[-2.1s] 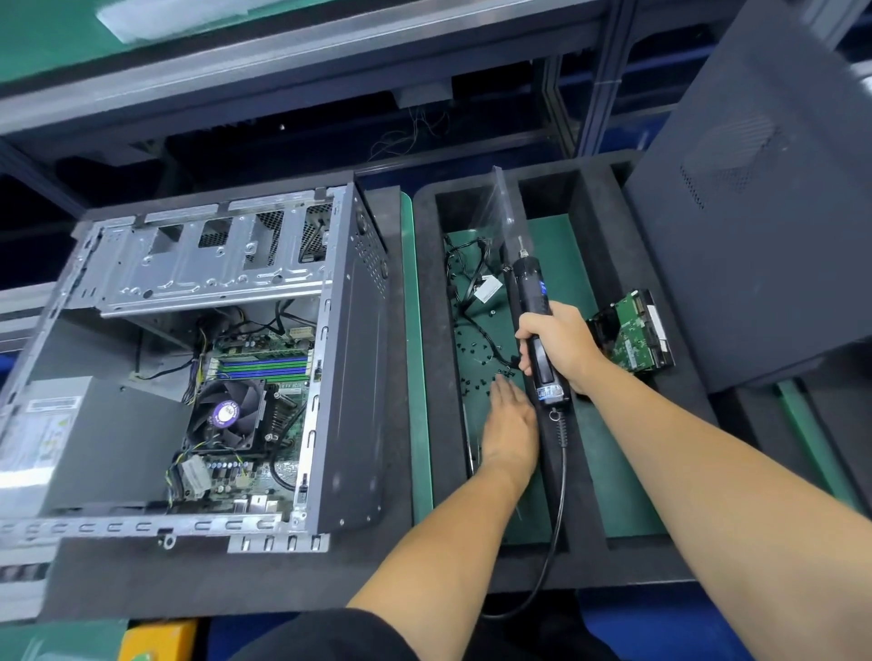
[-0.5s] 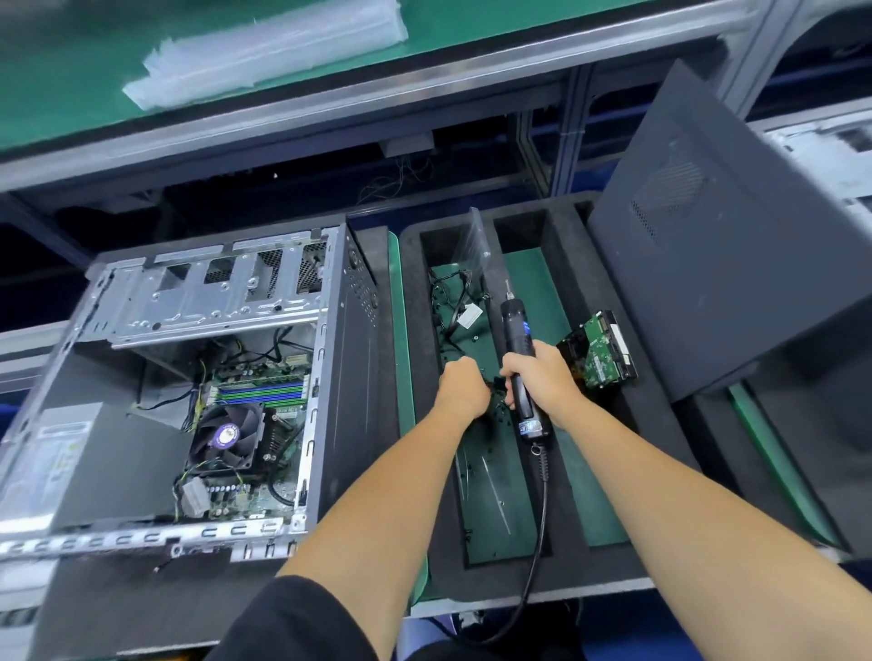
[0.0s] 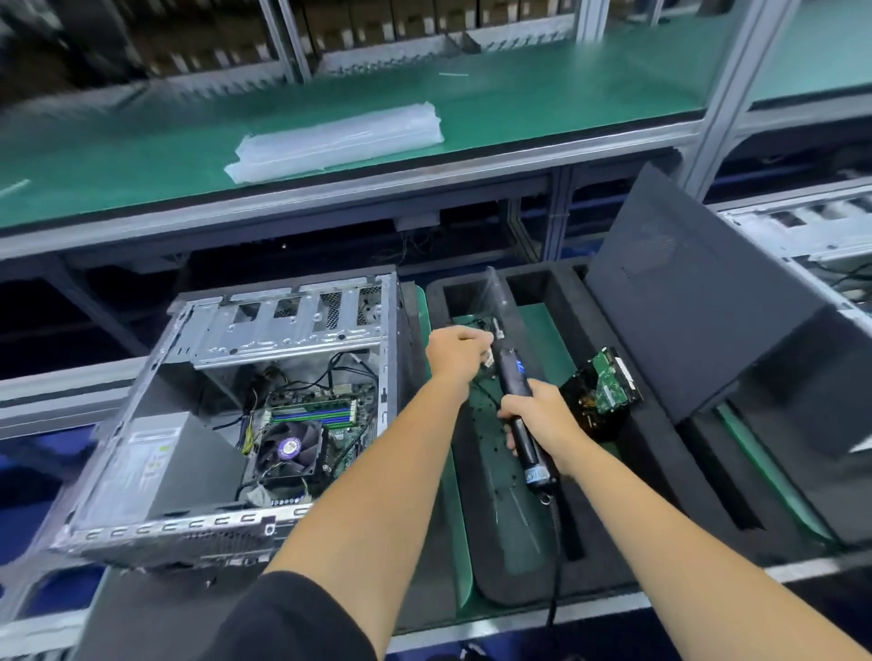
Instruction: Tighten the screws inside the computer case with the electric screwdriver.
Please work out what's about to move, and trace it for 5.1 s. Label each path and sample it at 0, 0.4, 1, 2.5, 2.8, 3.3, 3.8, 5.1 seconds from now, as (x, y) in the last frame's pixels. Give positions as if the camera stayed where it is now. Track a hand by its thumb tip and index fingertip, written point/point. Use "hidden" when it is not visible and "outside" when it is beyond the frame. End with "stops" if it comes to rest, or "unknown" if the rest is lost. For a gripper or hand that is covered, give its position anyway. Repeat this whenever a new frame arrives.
black corded electric screwdriver: (520, 412) (458, 439) (237, 644) outside outside outside outside (452, 489)
left hand: (486, 345)/(491, 348) (397, 316)/(406, 325) (188, 444)/(204, 467) (195, 597)/(214, 596) (198, 579)/(211, 587) (199, 569)/(210, 581) (195, 573)/(208, 584) (398, 340)/(380, 382)
right hand: (499, 411)/(512, 404) (428, 443)/(439, 428) outside/(223, 628) outside outside outside outside (415, 493)/(428, 459)

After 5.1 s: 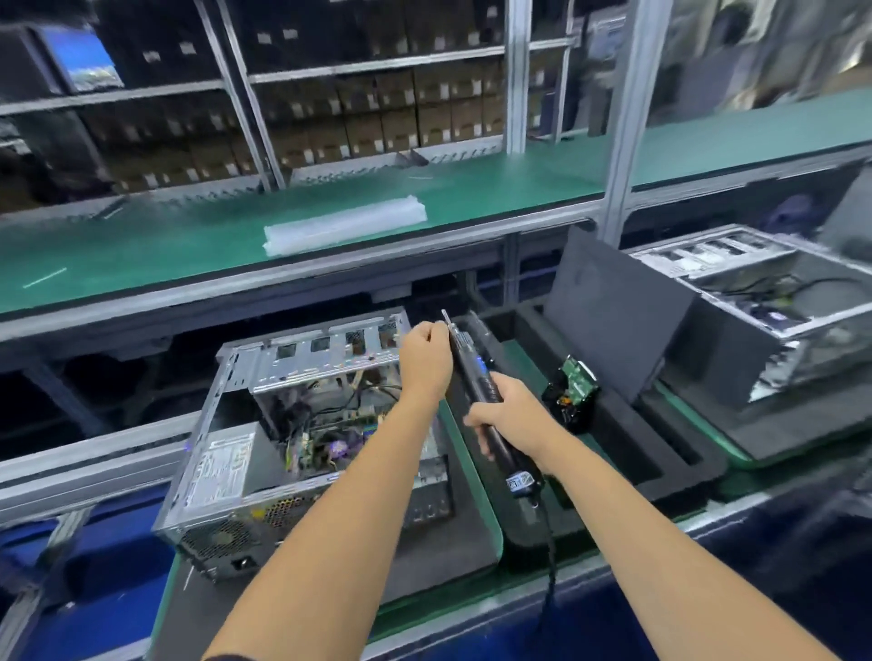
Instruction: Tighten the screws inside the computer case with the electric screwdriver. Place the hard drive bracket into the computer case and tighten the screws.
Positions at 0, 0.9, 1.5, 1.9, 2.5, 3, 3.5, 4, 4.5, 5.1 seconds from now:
black corded electric screwdriver: (490, 412) (594, 350) (595, 320) (523, 291) (409, 352) (399, 369) (401, 351) (409, 357) (408, 354) (403, 349)
hard drive with green circuit board: (571, 391) (562, 361) (555, 341) (457, 289) (363, 361) (346, 399) (344, 332) (353, 385) (370, 408) (383, 397)
left hand: (439, 324)/(435, 346) (587, 389)/(557, 345) (569, 319)/(519, 311) (437, 249)/(459, 268) (341, 308)/(325, 331) (350, 346)/(324, 354) (317, 340)/(323, 342) (341, 383)/(353, 387) (360, 404)/(362, 405) (369, 380)/(370, 387)
right hand: (466, 417)/(470, 397) (581, 351)/(583, 344) (581, 322)/(586, 316) (490, 280)/(497, 286) (382, 357)/(389, 352) (370, 377)/(378, 372) (362, 326)/(373, 339) (373, 346)/(394, 350) (376, 339)/(388, 349) (374, 340)/(383, 346)

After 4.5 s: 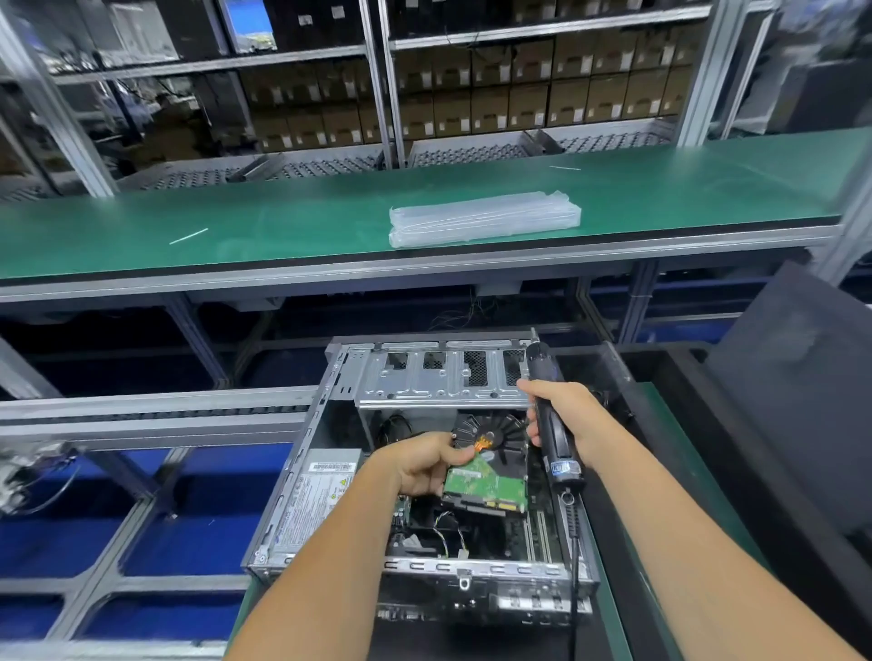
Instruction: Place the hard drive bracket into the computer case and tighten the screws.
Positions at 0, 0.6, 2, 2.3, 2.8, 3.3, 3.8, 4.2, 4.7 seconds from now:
black corded electric screwdriver: (552, 413) (544, 402) (565, 403) (681, 417) (721, 485) (702, 476) (700, 426) (665, 318) (547, 282)
hard drive with green circuit board: (488, 463) (501, 447) (490, 371) stops
left hand: (478, 458)/(478, 457) (490, 425)/(487, 430) (531, 418)/(513, 440) (640, 396)/(641, 409) (648, 485)/(641, 485) (641, 505)/(647, 509) (646, 434)/(670, 437) (571, 297)/(587, 295) (458, 282)/(467, 290)
right hand: (512, 384)/(526, 399) (507, 382)/(518, 392) (528, 379)/(538, 389) (643, 404)/(651, 407) (687, 464)/(698, 468) (669, 456)/(678, 464) (684, 403)/(670, 391) (644, 301)/(612, 321) (532, 303)/(497, 300)

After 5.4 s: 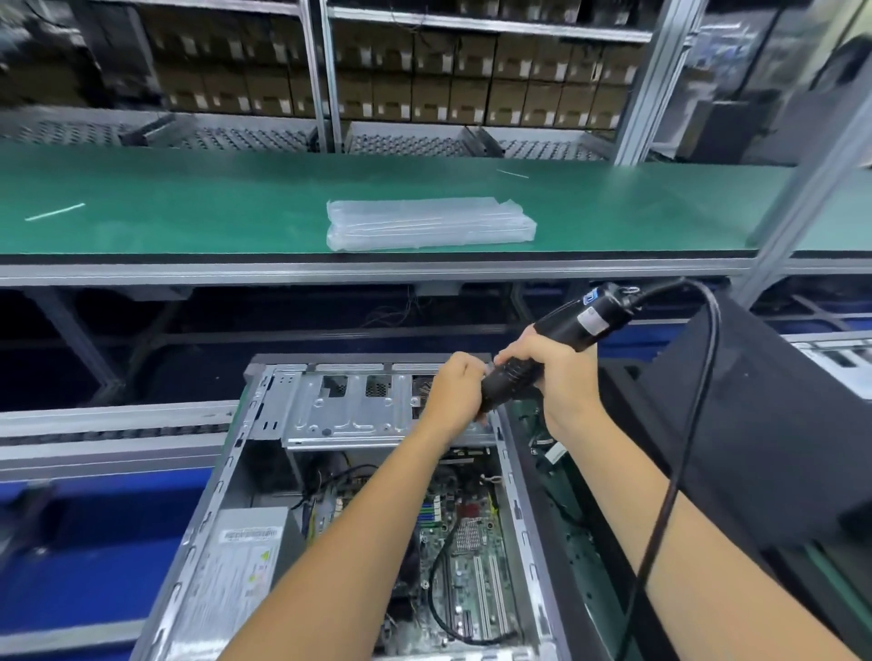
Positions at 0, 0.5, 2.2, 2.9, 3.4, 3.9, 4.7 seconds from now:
black corded electric screwdriver: (548, 346) (600, 384) (689, 521) outside (738, 439) (591, 268) (478, 246)
left hand: (475, 366)/(486, 375) (548, 406)/(556, 438) (613, 464)/(629, 491) unknown
right hand: (507, 349)/(522, 335) (553, 378)/(568, 375) (639, 495)/(650, 528) outside (712, 329)/(716, 382) (565, 204)/(581, 230) (450, 206)/(465, 226)

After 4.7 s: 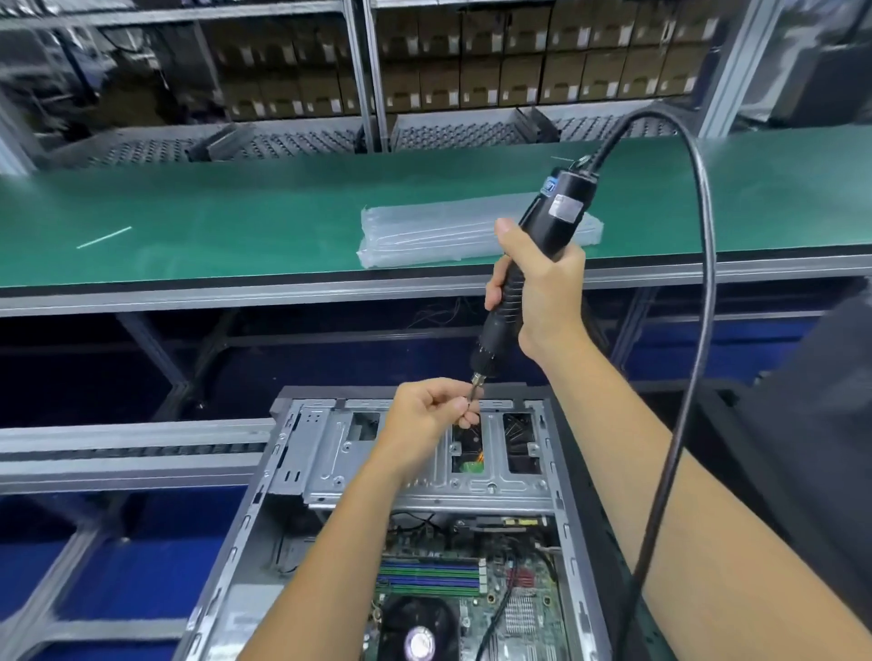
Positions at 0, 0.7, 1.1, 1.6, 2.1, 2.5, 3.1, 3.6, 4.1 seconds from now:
black corded electric screwdriver: (531, 273) (493, 301) (487, 318) (486, 309) (495, 312) (503, 314) (469, 328) (463, 338) (460, 347)
left hand: (461, 402)/(482, 392) (443, 429)/(460, 419) (442, 434)/(461, 431) (442, 431)/(455, 421) (444, 433)/(456, 415) (450, 432)/(459, 419) (455, 442)/(462, 426) (441, 435)/(453, 427) (444, 439)/(452, 443)
right hand: (493, 223)/(513, 246) (453, 251)/(473, 275) (439, 280)/(457, 302) (442, 268)/(461, 289) (454, 269)/(473, 289) (462, 273)/(480, 292) (425, 302)/(442, 324) (421, 317)/(442, 337) (417, 334)/(439, 354)

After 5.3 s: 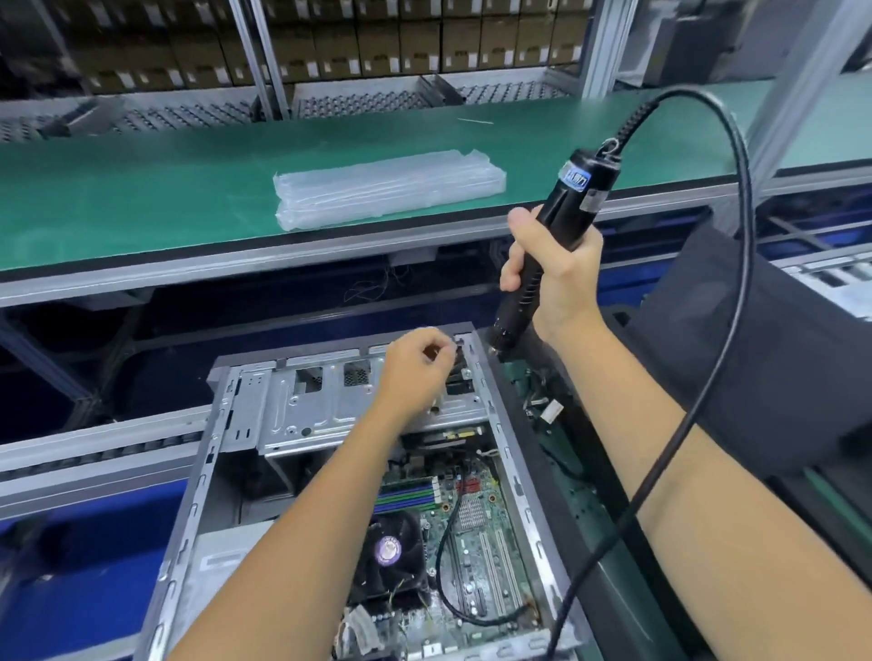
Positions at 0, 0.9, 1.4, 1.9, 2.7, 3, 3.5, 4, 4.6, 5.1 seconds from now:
black corded electric screwdriver: (550, 253) (667, 419) (639, 413) (652, 371) (494, 226) (498, 223) (507, 226) (500, 237) (478, 266) (477, 270)
left hand: (447, 348)/(456, 354) (578, 437)/(576, 439) (596, 413)/(598, 429) (614, 382)/(602, 392) (437, 342)/(442, 337) (442, 354)/(448, 348) (445, 346)/(460, 346) (457, 356)/(470, 342) (457, 364)/(463, 364) (464, 367)/(466, 364)
right hand: (505, 216)/(524, 236) (638, 386)/(653, 418) (614, 382)/(621, 418) (629, 339)/(634, 379) (456, 178)/(473, 204) (462, 178)/(478, 201) (469, 180)/(486, 202) (463, 197)/(482, 217) (439, 241)/(456, 264) (438, 244)/(454, 266)

